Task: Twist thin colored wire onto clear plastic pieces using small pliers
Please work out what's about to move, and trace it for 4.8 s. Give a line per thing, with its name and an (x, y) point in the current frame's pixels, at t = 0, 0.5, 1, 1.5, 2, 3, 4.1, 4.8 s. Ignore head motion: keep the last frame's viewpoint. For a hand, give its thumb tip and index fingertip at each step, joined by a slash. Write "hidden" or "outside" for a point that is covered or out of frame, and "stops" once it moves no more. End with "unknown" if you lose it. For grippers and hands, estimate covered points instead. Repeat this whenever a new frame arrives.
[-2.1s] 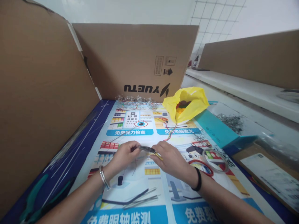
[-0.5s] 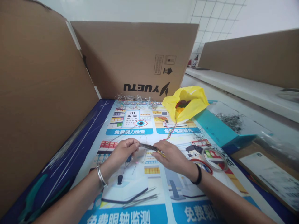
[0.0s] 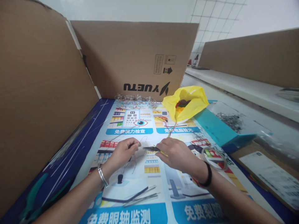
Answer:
right hand: (157, 153)/(159, 151) (153, 154)/(155, 148) (153, 153)/(155, 151) (153, 151)/(155, 150) (153, 154)/(154, 149) (154, 152)/(155, 151) (152, 153)/(154, 149) (153, 153)/(154, 151)

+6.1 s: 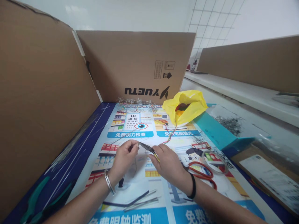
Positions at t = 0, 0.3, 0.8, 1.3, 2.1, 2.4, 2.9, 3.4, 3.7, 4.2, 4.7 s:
small yellow-handled pliers: (152, 150) (151, 150) (152, 151) (153, 151) (154, 152) (153, 152) (158, 146) stops
left hand: (138, 144)/(139, 146) (138, 145)/(140, 147) (140, 145)/(140, 148) (140, 146)/(140, 150) (139, 148)/(139, 152) (139, 149)/(138, 153) (138, 145)/(137, 150) (139, 145)/(138, 150) (137, 141)/(137, 146) (139, 144)/(140, 145) (140, 144)/(141, 140)
right hand: (151, 155)/(153, 152) (151, 155)/(153, 152) (152, 154)/(152, 155) (152, 154)/(154, 159) (153, 156)/(153, 154) (153, 156)/(153, 155) (156, 151)/(157, 151) (156, 149)/(159, 152) (156, 149)/(158, 150) stops

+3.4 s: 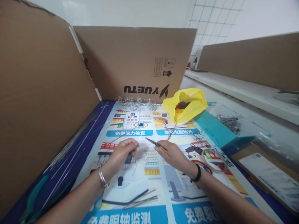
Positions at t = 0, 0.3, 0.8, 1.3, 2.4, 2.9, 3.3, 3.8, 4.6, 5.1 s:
small yellow-handled pliers: (158, 145) (157, 145) (159, 144) (158, 144) (155, 149) (155, 148) (155, 148) (155, 148) (154, 150) (153, 151)
left hand: (138, 143)/(137, 149) (137, 140)/(137, 144) (139, 143)/(140, 144) (140, 143)/(140, 139) (139, 141)/(138, 147) (139, 142)/(138, 147) (139, 141)/(139, 147) (141, 146)/(142, 151) (140, 143)/(140, 148) (140, 144)/(139, 150)
right hand: (156, 147)/(158, 151) (156, 148)/(158, 149) (156, 146)/(158, 149) (157, 147)/(157, 148) (154, 152)/(155, 152) (155, 152)/(155, 151) (155, 152)/(155, 151) (155, 151)/(155, 151) (152, 154)/(153, 154) (152, 154)/(153, 152)

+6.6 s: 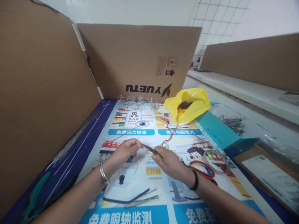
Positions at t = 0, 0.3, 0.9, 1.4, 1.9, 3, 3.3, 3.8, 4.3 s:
small yellow-handled pliers: (155, 152) (155, 149) (155, 153) (156, 150) (152, 159) (150, 164) (147, 167) (162, 145) (158, 147)
clear plastic piece with thin wire: (141, 147) (141, 147) (141, 148) (141, 145) (132, 139) (134, 139) (135, 140) (138, 142) (143, 149)
left hand: (143, 143)/(141, 150) (142, 144)/(140, 150) (142, 146)/(140, 152) (139, 139)/(141, 146) (130, 132)/(132, 136) (131, 133)/(134, 137) (132, 134)/(135, 138) (135, 136)/(137, 142) (141, 141)/(143, 149)
right hand: (153, 155)/(156, 158) (154, 152)/(157, 158) (153, 157)/(157, 159) (154, 153)/(158, 156) (151, 165)/(154, 161) (148, 172)/(153, 166) (147, 174)/(151, 169) (161, 150)/(165, 149) (159, 150)/(161, 150)

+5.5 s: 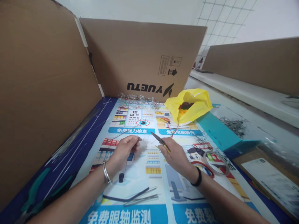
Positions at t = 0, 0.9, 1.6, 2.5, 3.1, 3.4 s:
small yellow-handled pliers: (162, 142) (158, 144) (157, 145) stops
left hand: (139, 137)/(141, 141) (141, 138)/(143, 144) (143, 140)/(144, 146) (145, 142)/(144, 148) (143, 143)/(143, 149) (143, 144)/(142, 149)
right hand: (159, 145)/(160, 144) (156, 149)/(160, 146) (157, 150)/(160, 147) (157, 149)/(160, 147) (157, 151)/(160, 149) (156, 152)/(160, 150)

